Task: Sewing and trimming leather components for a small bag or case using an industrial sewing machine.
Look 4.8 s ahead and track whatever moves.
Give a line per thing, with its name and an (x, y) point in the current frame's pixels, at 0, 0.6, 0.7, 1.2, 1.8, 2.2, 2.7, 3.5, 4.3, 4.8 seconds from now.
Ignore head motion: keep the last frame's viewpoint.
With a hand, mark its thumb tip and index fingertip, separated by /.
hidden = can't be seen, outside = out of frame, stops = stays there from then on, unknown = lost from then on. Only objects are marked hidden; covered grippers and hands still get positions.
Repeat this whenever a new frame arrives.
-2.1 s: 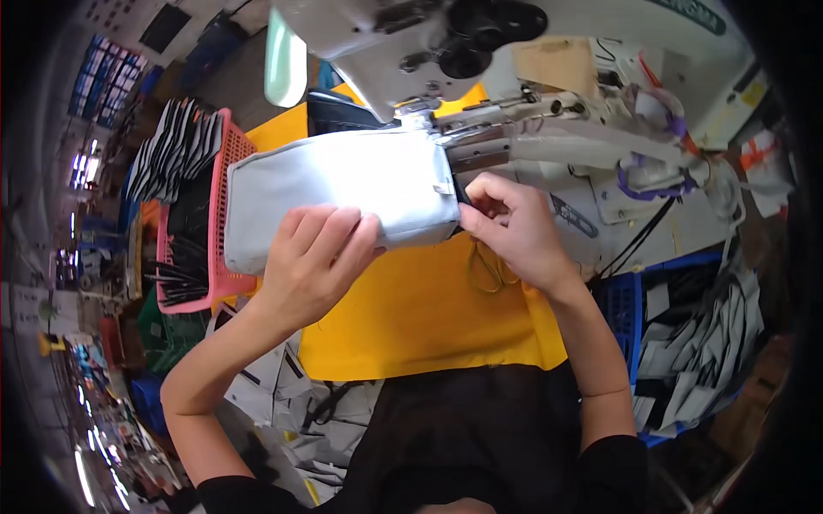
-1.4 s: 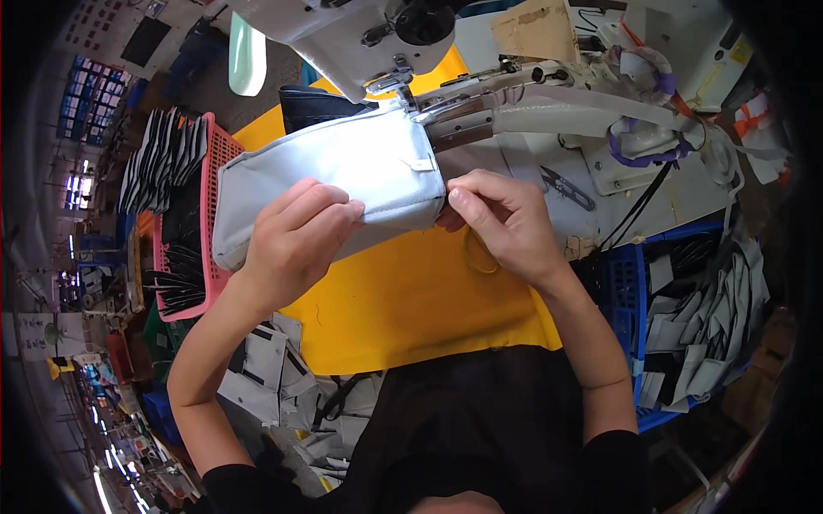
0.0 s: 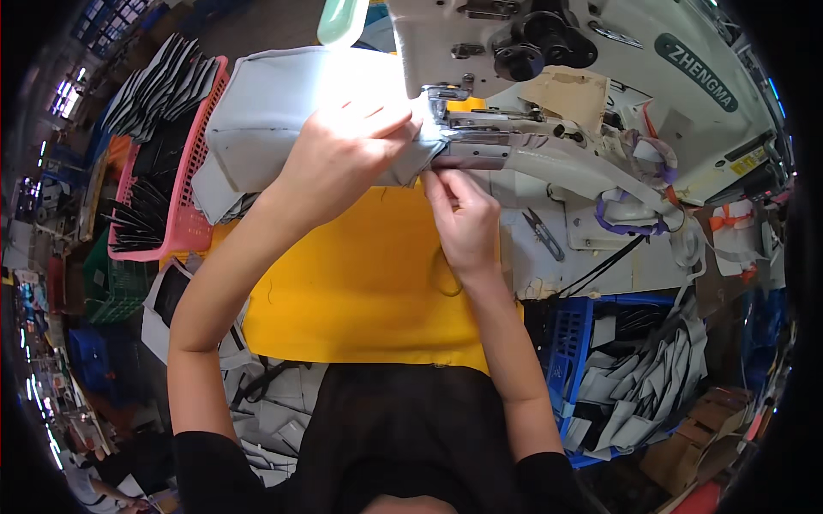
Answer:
light gray leather pouch: (302, 116) (330, 164) (325, 176) (341, 184) (320, 167) (341, 165) (340, 164) (339, 158) (344, 179) (342, 161)
left hand: (392, 149)/(401, 124) (364, 154)/(359, 124) (359, 158)/(361, 144) (339, 155)/(362, 141) (355, 132)/(385, 115) (365, 112)/(369, 62) (403, 127)/(373, 115) (390, 117)/(362, 126) (404, 111)/(377, 111) (406, 95)/(385, 94)
right hand: (429, 175)/(431, 174) (430, 191)/(438, 190) (426, 193)/(433, 190) (431, 195)/(441, 187) (399, 183)/(411, 197) (405, 178)/(418, 203) (411, 185)/(425, 217) (416, 172)/(423, 195) (447, 164)/(447, 179) (454, 160)/(448, 170)

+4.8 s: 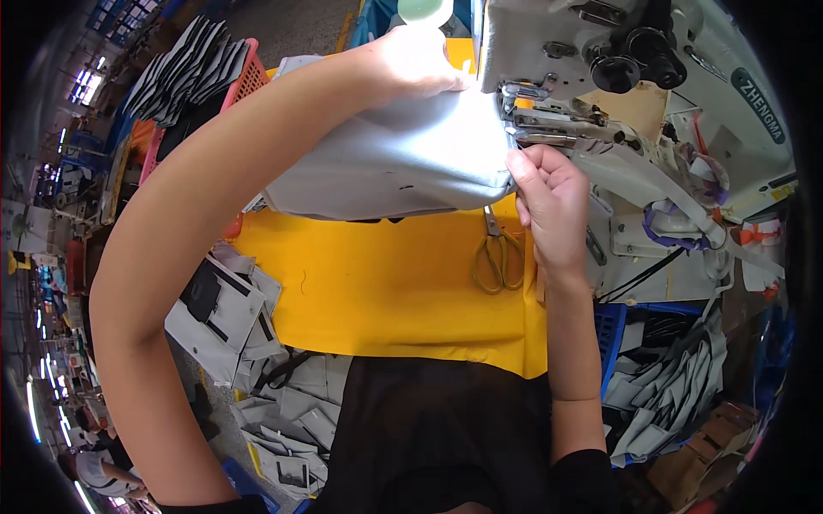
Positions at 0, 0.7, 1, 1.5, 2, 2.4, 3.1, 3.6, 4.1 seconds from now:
light gray leather pouch: (392, 152) (375, 121) (373, 122) (361, 140) (358, 161) (364, 194) (368, 210) (372, 222) (463, 254)
large scissors with purple and white wrapped handles: (679, 199) (679, 199) (679, 199) (679, 199) (686, 197) (601, 231) (550, 209) (712, 231) (687, 191)
left hand: (462, 85)/(436, 82) (446, 258)/(453, 266) (421, 164)/(448, 153) (406, 158)/(429, 147) (393, 163)/(421, 133) (400, 173)/(426, 145) unknown

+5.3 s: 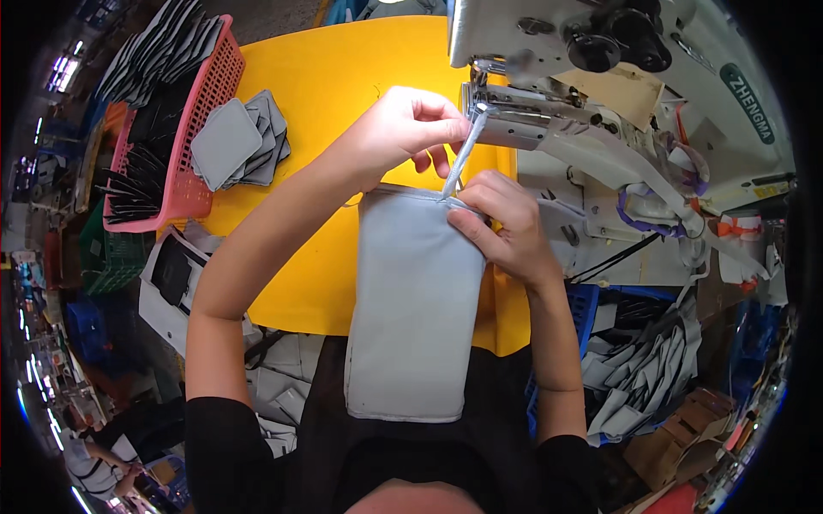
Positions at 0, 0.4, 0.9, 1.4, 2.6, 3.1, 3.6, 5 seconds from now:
light gray leather pouch: (414, 302) (410, 298) (401, 296) (395, 297) (392, 270) (426, 276) (392, 288) (420, 283)
small dark metal thread snips: (566, 227) (566, 227) (566, 227) (566, 227) (566, 227) (566, 227) (566, 227) (583, 235)
gray binding tape strip: (463, 152) (457, 155) (456, 157) (455, 155) (448, 156) (444, 143) (440, 131) (465, 158)
left hand: (467, 137)/(460, 152) (448, 131)/(441, 137) (404, 168)/(390, 168) (446, 149)/(442, 162) (410, 127)/(406, 137) (390, 91)/(374, 93) (437, 146)/(418, 178) (451, 215)/(441, 204)
right hand: (453, 215)/(463, 213) (455, 211)/(468, 208) (468, 209)/(484, 213) (440, 217)/(451, 218) (451, 210)/(464, 210) (511, 204)/(515, 208) (463, 227)/(468, 228) (572, 235)/(582, 222)

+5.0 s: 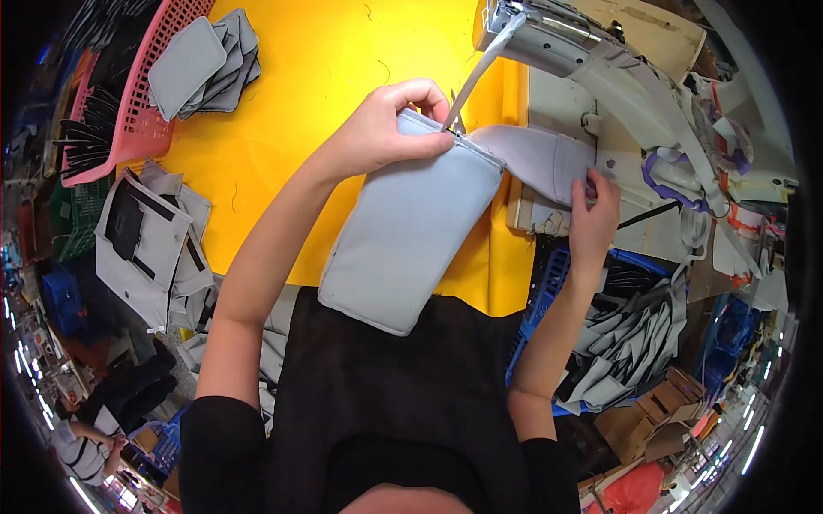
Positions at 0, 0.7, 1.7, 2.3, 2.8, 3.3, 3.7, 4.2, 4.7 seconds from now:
light gray leather pouch: (405, 225) (412, 225) (428, 231) (437, 232) (449, 232) (447, 235) (441, 239) (432, 237) (434, 240)
small dark metal thread snips: (592, 190) (612, 219) (487, 145) (491, 146) (479, 141) (468, 139) (467, 141) (508, 156) (489, 152)
gray binding tape strip: (476, 77) (476, 77) (476, 80) (458, 74) (467, 73) (467, 79) (435, 77) (445, 88) (445, 88)
left hand: (454, 143)/(441, 129) (456, 135)/(443, 119) (473, 104)/(462, 113) (445, 90)/(451, 102) (455, 94)/(458, 108) (460, 105)/(461, 117) (421, 92)/(430, 98) (443, 141)/(440, 134) (458, 167)/(447, 139)
right hand: (580, 187)/(591, 176) (607, 211)/(607, 212) (481, 148)/(486, 143) (485, 149)/(489, 141) (475, 145)/(482, 138) (471, 143)/(474, 135) (476, 152)/(483, 148) (491, 165)/(498, 157) (487, 160)/(487, 144)

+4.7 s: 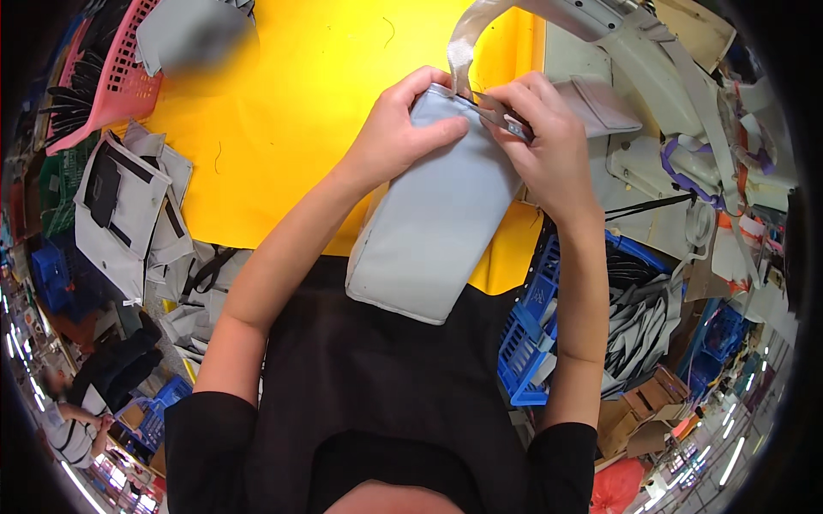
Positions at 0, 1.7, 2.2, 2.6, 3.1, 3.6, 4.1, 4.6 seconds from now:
light gray leather pouch: (435, 208) (443, 225) (432, 225) (424, 229) (422, 231) (423, 230) (437, 234) (398, 243)
small dark metal thread snips: (502, 116) (525, 138) (509, 142) (483, 141) (482, 141) (514, 160) (539, 169) (504, 172)
gray binding tape strip: (463, 39) (472, 61) (483, 59) (483, 59) (487, 57) (469, 54) (471, 54) (474, 63)
left hand: (466, 129)/(455, 99) (464, 111)/(456, 100) (457, 106)/(449, 106) (456, 101)/(450, 110) (462, 107)/(458, 109) (374, 29)/(380, 35) (482, 128)/(474, 134) (471, 114)/(459, 132)
right hand: (499, 124)/(501, 106) (500, 147)/(498, 135) (490, 148)/(498, 127) (481, 150)/(487, 139) (483, 147)/(489, 142) (489, 156)/(492, 149) (507, 167)/(509, 171) (483, 183)/(491, 165)

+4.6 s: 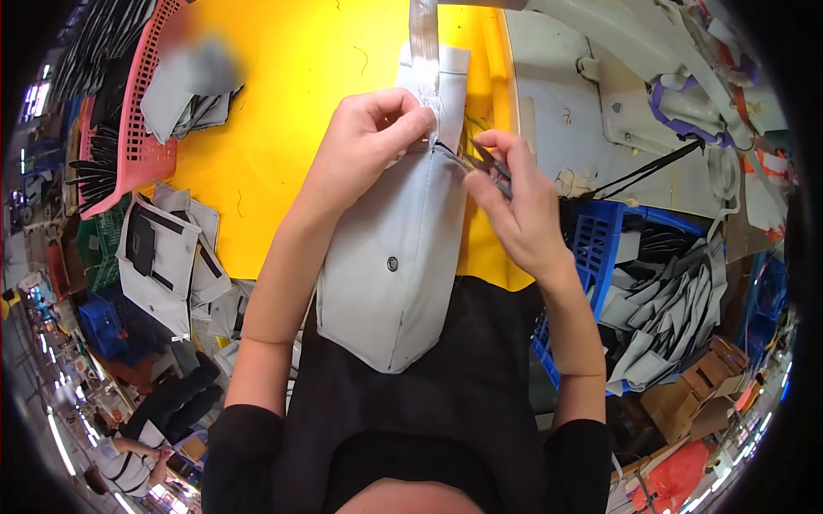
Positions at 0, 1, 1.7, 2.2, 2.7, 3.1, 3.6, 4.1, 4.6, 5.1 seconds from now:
light gray leather pouch: (392, 254) (394, 253) (391, 255) (404, 253) (400, 252) (408, 251) (413, 253) (412, 247) stops
small dark metal thread snips: (491, 167) (474, 165) (484, 169) (502, 165) (473, 153) (472, 150) (528, 126) (573, 108) stops
gray binding tape strip: (426, 71) (430, 71) (409, 71) (424, 68) (427, 62) (416, 65) (429, 57) (443, 58) (430, 55) (430, 55)
left hand: (434, 120)/(429, 140) (441, 120)/(437, 136) (414, 103)/(412, 120) (433, 111)/(428, 127) (443, 108)/(439, 124) (435, 95)/(438, 108) (446, 113)/(444, 123) (456, 110)/(461, 116) (352, 77)/(356, 88) (389, 161)/(392, 147)
right hand: (472, 182)/(477, 163) (469, 170)/(470, 160) (448, 171)/(449, 164) (493, 165)/(493, 149) (492, 167)/(487, 152) (495, 171)/(489, 153) (511, 109)/(513, 110) (481, 139)/(486, 131) (476, 141)/(476, 130) (467, 163)/(468, 154)

